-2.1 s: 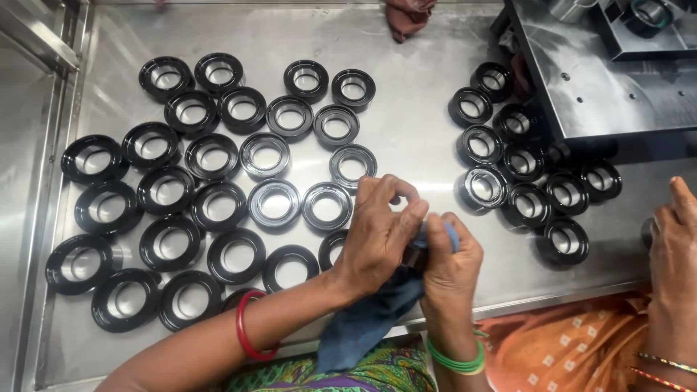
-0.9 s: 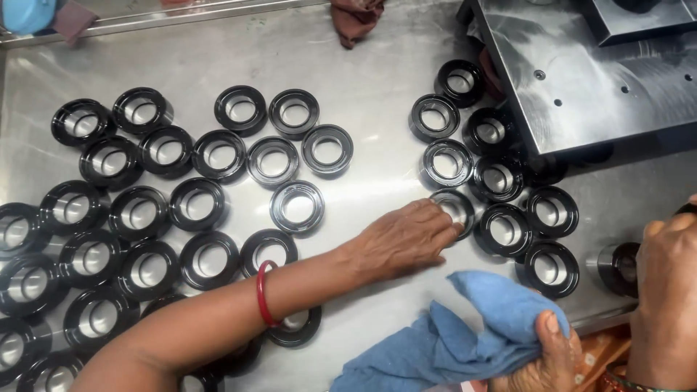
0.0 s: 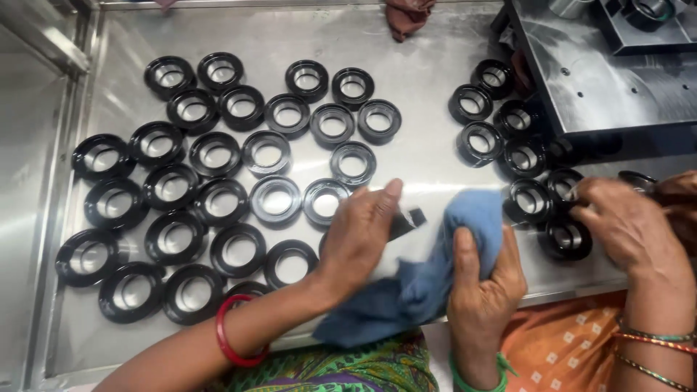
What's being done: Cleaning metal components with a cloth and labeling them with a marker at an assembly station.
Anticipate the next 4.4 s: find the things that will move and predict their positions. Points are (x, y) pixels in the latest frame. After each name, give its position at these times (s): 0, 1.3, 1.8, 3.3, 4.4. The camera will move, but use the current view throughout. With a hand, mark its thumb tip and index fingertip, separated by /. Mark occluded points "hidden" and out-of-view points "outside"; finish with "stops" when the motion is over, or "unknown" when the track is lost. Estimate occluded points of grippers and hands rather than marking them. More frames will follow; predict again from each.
blue cloth: (425, 278) (450, 282) (469, 306) (427, 294) (515, 306)
black metal ring: (401, 221) (438, 221) (382, 172) stops
black metal ring: (479, 143) (479, 143) (479, 160) (437, 241) (382, 214)
left hand: (398, 190)/(392, 223) (435, 202)/(445, 214) (467, 189)/(472, 168) (402, 193)/(429, 209) (512, 239)/(542, 210)
right hand: (442, 234)/(433, 230) (506, 246)/(494, 253) (552, 288)/(538, 267) (503, 233)/(447, 227) (598, 274)/(587, 276)

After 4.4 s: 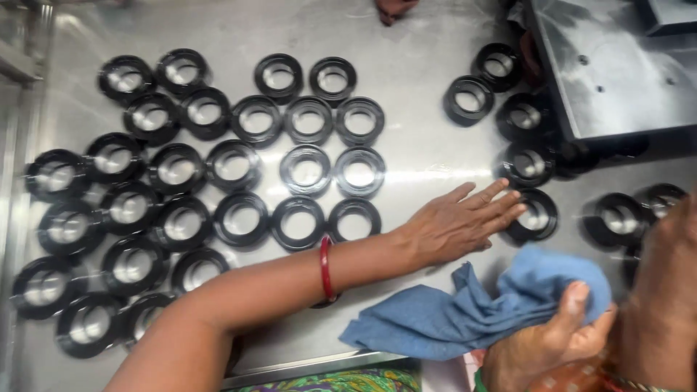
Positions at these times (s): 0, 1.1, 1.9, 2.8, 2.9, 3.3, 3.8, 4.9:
blue cloth: (479, 310) (323, 306) (329, 322) (576, 242) (553, 222) (476, 150) hidden hidden
grey marker with green tip: hidden outside outside outside outside outside outside (54, 227)
green marker cap: hidden hidden outside outside outside outside outside (18, 315)
black metal ring: (531, 216) (246, 261) (241, 322) (325, 301) (316, 317) hidden hidden hidden
left hand: (484, 235)/(515, 203) (290, 194)/(306, 230) (310, 209)/(340, 238) (373, 320)/(372, 290) (368, 329)/(364, 297) (348, 284)/(356, 251) outside (158, 294)/(135, 271)
right hand: (568, 277)/(558, 278) (329, 269)/(340, 274) (389, 252)/(361, 257) (576, 169)/(571, 163) unknown

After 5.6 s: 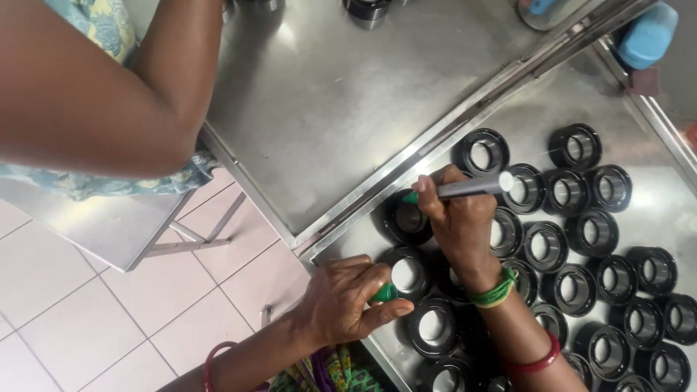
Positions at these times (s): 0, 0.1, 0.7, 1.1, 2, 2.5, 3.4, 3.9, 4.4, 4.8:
grey marker with green tip: (463, 188) (457, 185) (549, 172) (524, 184) (513, 161) (548, 129) (597, 151) outside outside outside
black metal ring: (408, 218) (408, 218) (408, 218) (422, 233) (356, 119) (319, 56) stops
black metal ring: (471, 199) (471, 199) (471, 199) (471, 199) (471, 199) (474, 215) outside stops
black metal ring: (481, 152) (481, 152) (481, 152) (481, 152) (481, 152) (481, 152) (500, 154) (481, 82) (495, 79) outside
left hand: (411, 313)/(378, 296) (408, 314)/(377, 300) (387, 297)/(375, 304) (390, 267)/(415, 251) (342, 152)/(349, 134) (422, 227)/(440, 224) (464, 187)/(474, 172) (429, 120)/(427, 103) (422, 122)/(419, 98) (485, 89)/(496, 74)
right hand: (418, 178)/(430, 193) (413, 175)/(429, 192) (507, 155)/(493, 175) (492, 167)/(490, 190) (471, 151)/(478, 172) (507, 124)/(510, 146) (540, 152)/(540, 168) (683, 133)/(669, 150) (662, 112)/(642, 133) (651, 116)/(638, 135)

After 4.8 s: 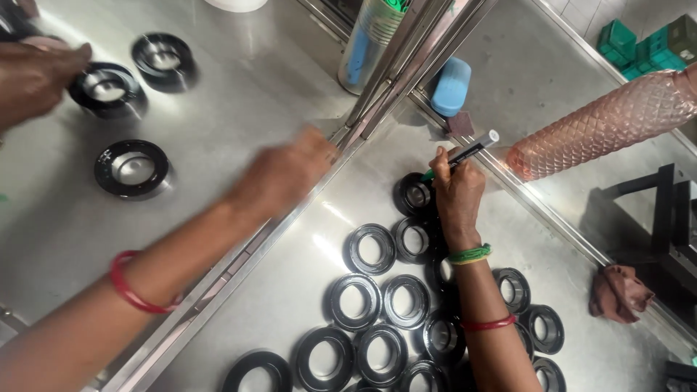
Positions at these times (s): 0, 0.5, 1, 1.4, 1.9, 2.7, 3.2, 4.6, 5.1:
grey marker with green tip: (463, 155) (465, 158) (512, 179) (481, 208) (437, 193) (447, 191) (501, 187) (518, 250) (443, 247)
black metal ring: (369, 249) (369, 249) (369, 249) (369, 249) (345, 242) (174, 92) (174, 92) (174, 92) hidden
black metal ring: (415, 195) (411, 196) (405, 187) (369, 182) (340, 189) (211, 126) stops
black metal ring: (415, 240) (415, 240) (415, 240) (415, 240) (415, 240) (415, 240) (388, 220) (165, 169) (165, 169)
black metal ring: (437, 220) (437, 220) (437, 220) (437, 220) (437, 220) (437, 220) (437, 220) (420, 206) (383, 218)
left hand: (308, 157)/(313, 143) (383, 202)/(400, 189) (375, 210)/(394, 195) (375, 201)/(368, 184) (339, 228)/(336, 211) (299, 146)/(303, 135) (379, 235)/(374, 227) (395, 215)/(412, 216) (379, 222)/(388, 208)
right hand: (437, 151)/(437, 166) (438, 149)/(437, 165) (486, 165)/(476, 180) (447, 196)/(444, 209) (418, 186)/(420, 199) (423, 183)/(423, 198) (475, 176)/(471, 188) (478, 230)/(466, 244) (403, 237)/(410, 249)

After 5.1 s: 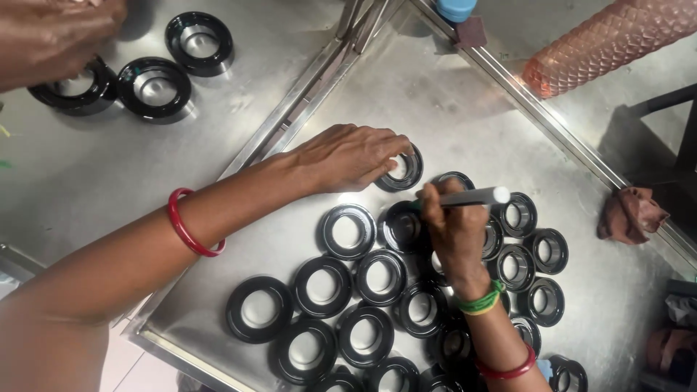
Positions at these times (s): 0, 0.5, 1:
grey marker with green tip: (463, 199) (601, 222) (586, 242)
black metal ring: (452, 187) (445, 205) (420, 180)
left hand: (393, 169)/(404, 155) (417, 207)/(433, 204) (398, 205)/(399, 183)
right hand: (419, 187)/(426, 201) (568, 197)/(533, 210) (562, 215)/(527, 220)

